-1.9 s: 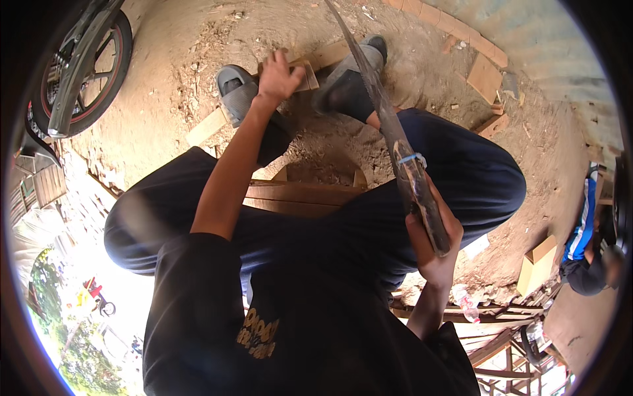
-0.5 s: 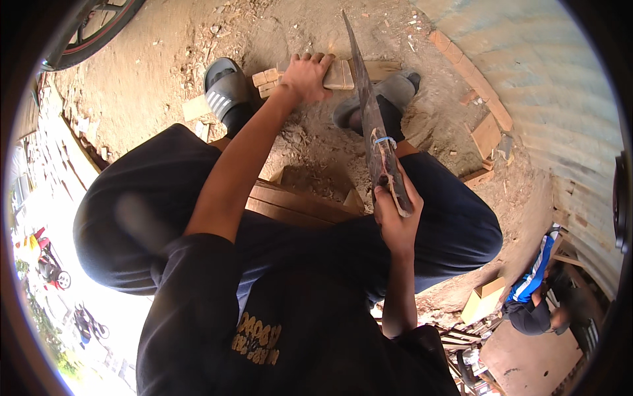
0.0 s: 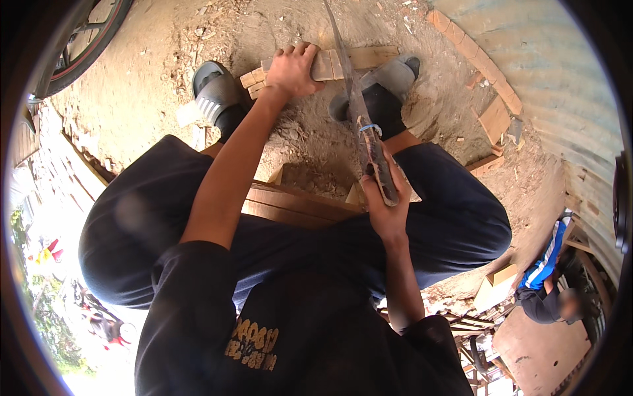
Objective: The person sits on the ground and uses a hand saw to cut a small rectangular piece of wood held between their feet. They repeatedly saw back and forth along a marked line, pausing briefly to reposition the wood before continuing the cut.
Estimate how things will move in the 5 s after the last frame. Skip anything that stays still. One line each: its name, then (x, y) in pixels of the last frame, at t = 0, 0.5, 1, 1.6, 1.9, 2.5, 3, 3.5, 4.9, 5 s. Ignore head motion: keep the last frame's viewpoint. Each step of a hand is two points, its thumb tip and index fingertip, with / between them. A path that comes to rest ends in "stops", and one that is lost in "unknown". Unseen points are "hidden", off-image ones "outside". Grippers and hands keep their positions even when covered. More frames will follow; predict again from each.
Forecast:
hand saw: (360, 111) (356, 109) (352, 108) (350, 102) (344, 78) (342, 101) (336, 90) (338, 90) (352, 171) (357, 179)
left hand: (321, 83)/(313, 49) (318, 81)/(311, 46) (320, 81)/(312, 49) (322, 82)/(314, 48) (323, 82)/(315, 49) (324, 85)/(312, 53) (294, 74)/(300, 43) (304, 76)/(305, 41) (317, 76)/(302, 44) (318, 77)/(302, 44)
right hand: (366, 178)/(381, 144) (359, 175)/(374, 140) (357, 174)/(371, 139) (353, 164)/(366, 131) (348, 132)/(362, 100) (346, 159)/(359, 127) (342, 148)/(353, 116) (341, 148)/(353, 115) (357, 239)/(374, 204) (359, 244)/(376, 210)

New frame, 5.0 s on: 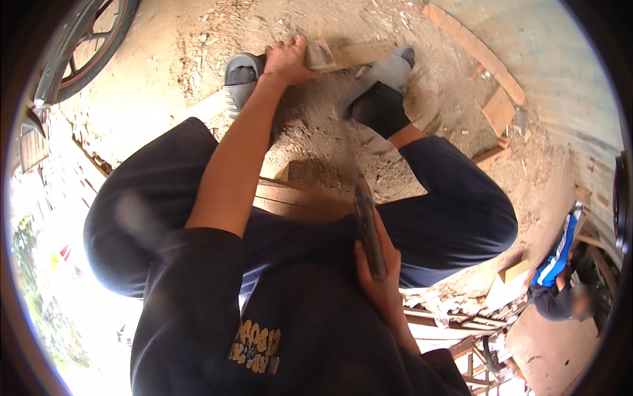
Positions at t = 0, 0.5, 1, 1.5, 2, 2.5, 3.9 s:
hand saw: (356, 170) (355, 174) (353, 173) (364, 189) (356, 164) (360, 184) (351, 155)
left hand: (319, 76)/(301, 45) (315, 72)/(297, 44) (311, 74)/(295, 43) (309, 74)/(295, 43) (311, 75)/(298, 44) (312, 72)/(299, 41) (302, 71)/(297, 42)
right hand: (361, 236)/(376, 200) (362, 251)/(377, 209) (359, 254)/(376, 206) (370, 260)/(385, 220) (365, 242)/(374, 202) (372, 264)/(386, 226) (360, 234)/(371, 190)

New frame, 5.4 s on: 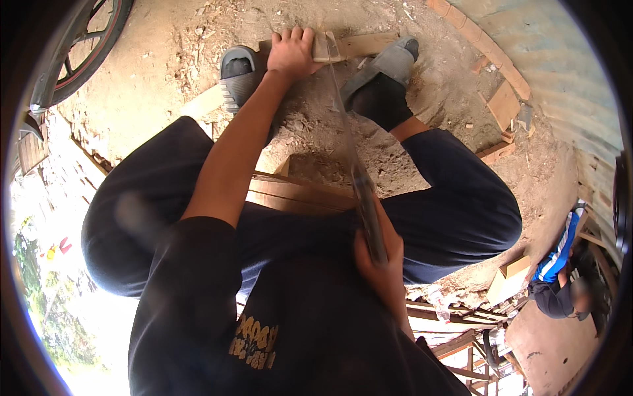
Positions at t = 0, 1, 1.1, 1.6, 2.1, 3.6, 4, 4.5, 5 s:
hand saw: (353, 153) (362, 181) (355, 155) (369, 181) (357, 152) (353, 152) (367, 176) (360, 156) (376, 189)
right hand: (364, 231)/(377, 191) (368, 258)/(384, 219) (364, 238)/(374, 197) (368, 246)/(377, 205) (369, 242)/(380, 198) (363, 238)/(371, 192) (370, 254)/(385, 210) (369, 246)/(382, 200) (383, 263)/(396, 221)

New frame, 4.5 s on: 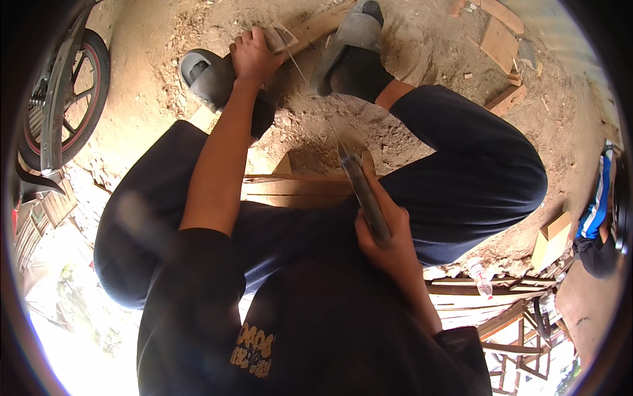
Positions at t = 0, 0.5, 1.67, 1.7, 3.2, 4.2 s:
hand saw: (337, 137) (359, 168) (344, 143) (350, 154) (334, 133) (379, 189)
left hand: (285, 51)/(259, 33) (289, 50)/(260, 31) (293, 50)/(264, 30) (292, 52)/(264, 32) (297, 44)/(262, 29) (298, 47)/(267, 28)
right hand: (367, 231)/(372, 178) (384, 249)/(388, 199) (379, 224)/(373, 177) (380, 230)/(376, 185) (381, 222)/(373, 175) (411, 288)/(419, 247)

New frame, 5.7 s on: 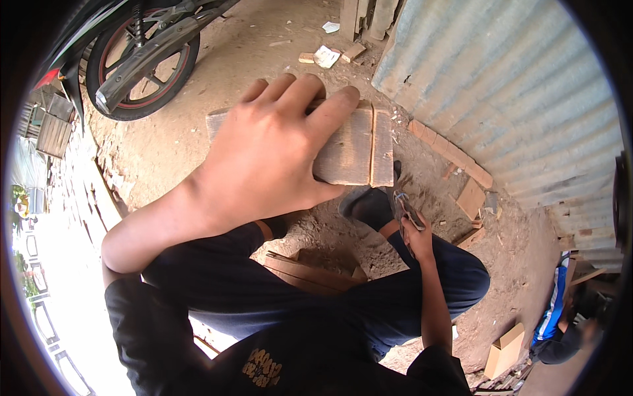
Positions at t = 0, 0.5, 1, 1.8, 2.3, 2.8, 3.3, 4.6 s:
hand saw: (400, 193) (394, 190) (392, 186) (393, 188) (390, 178) (390, 181) (389, 182) (357, 243)
small rectangular wood block: (312, 144) (317, 144) (302, 172) (304, 191) (302, 193) (311, 174) (309, 170) (312, 165)
left hand: (316, 169)/(352, 98) (332, 181)/(317, 129) (323, 128)/(328, 148) (339, 143)/(335, 164) (340, 186)/(332, 184) (330, 176)/(323, 164) (331, 175)/(323, 149) (330, 179)/(316, 151)
right hand: (404, 220)/(402, 210) (404, 220)/(402, 211) (403, 219)/(401, 210) (402, 220)/(402, 209) (403, 220)/(402, 213) (402, 222)/(404, 211) (402, 222)/(403, 211) (363, 300)/(375, 274)

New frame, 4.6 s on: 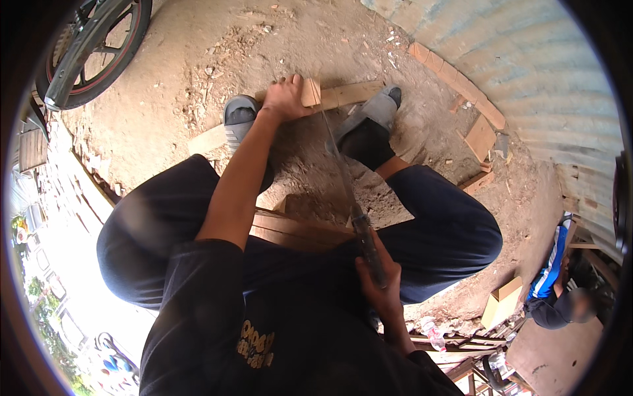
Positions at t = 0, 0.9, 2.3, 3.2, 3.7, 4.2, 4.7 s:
hand saw: (350, 193) (342, 208) (345, 200) (352, 198) (349, 185) (345, 185) (342, 183)
right hand: (359, 262)/(372, 231) (349, 272)/(359, 234) (352, 264)/(365, 228) (364, 270)/(372, 237) (360, 249)/(371, 215) (353, 248)/(367, 211) (347, 250)/(360, 213)

